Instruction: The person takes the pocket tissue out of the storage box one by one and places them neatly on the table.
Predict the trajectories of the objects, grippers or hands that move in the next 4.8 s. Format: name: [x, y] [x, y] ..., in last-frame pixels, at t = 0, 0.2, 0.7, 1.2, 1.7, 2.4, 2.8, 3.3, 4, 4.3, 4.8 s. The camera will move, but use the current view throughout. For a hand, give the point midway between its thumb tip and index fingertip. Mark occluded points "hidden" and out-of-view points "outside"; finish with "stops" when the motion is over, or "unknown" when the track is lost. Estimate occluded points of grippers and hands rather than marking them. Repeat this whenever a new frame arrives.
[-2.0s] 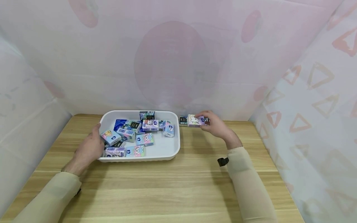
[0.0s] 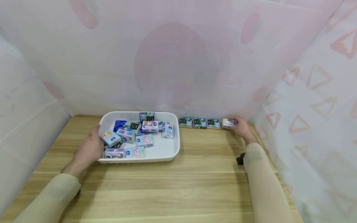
right hand: [224, 124] [224, 125] [224, 125] [226, 124] [214, 117] [192, 117] [178, 120] [162, 122] [149, 126] stops

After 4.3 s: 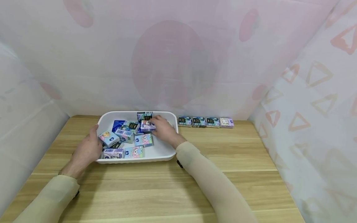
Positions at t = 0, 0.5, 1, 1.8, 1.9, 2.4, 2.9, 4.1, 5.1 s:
purple and pink cartoon tissue pack: [148, 126] [148, 126] [153, 124] [159, 123] [159, 123] [159, 123] [159, 123] [177, 123] [186, 129]
right hand: [146, 126] [146, 126] [151, 125] [156, 124] [156, 125] [156, 125] [156, 124] [174, 125] [184, 130]

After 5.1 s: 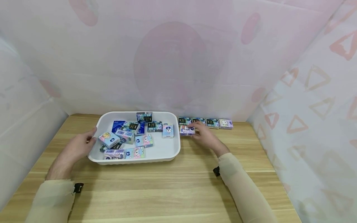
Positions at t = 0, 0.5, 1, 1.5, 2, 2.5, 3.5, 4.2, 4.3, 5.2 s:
light blue tissue pack with pink cartoon: [144, 141] [144, 141] [144, 141] [144, 141] [144, 141] [144, 141] [144, 141] [148, 139] [149, 138] [165, 134]
right hand: [185, 131] [183, 132] [182, 132] [180, 126] [166, 130] [153, 134] [141, 142] [145, 140] [147, 139] [163, 135]

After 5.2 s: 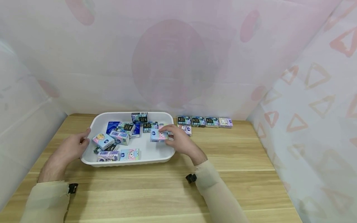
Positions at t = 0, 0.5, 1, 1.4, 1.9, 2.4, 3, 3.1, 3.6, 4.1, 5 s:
light blue tissue pack with pink cartoon: [160, 135] [172, 129] [183, 126] [192, 124] [200, 126] [200, 129] stops
right hand: [157, 136] [169, 130] [181, 127] [189, 126] [196, 127] [198, 131] [197, 132] [197, 132] [198, 129] [185, 124] [153, 137]

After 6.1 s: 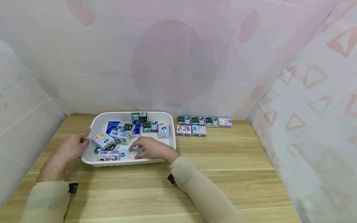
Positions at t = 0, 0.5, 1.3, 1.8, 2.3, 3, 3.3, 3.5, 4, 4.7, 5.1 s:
light blue tissue pack with pastel cartoon: [129, 154] [129, 154] [136, 149] [146, 141] [159, 134] [180, 129] [188, 128] [193, 128] [202, 127] [214, 128] [216, 132]
right hand: [128, 155] [127, 156] [133, 149] [142, 142] [156, 135] [176, 130] [185, 129] [189, 129] [198, 128] [210, 129] [213, 132]

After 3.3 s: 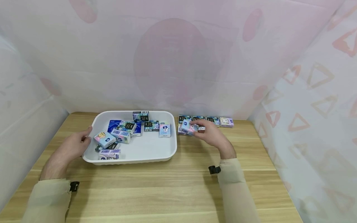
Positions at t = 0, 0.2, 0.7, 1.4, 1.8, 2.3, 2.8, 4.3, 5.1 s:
light blue tissue pack with pastel cartoon: [190, 127] [194, 127] [203, 127] [215, 128] [218, 132] [217, 132] stops
right hand: [186, 128] [190, 128] [199, 127] [211, 129] [214, 132] [214, 133] [212, 133] [180, 124] [156, 127]

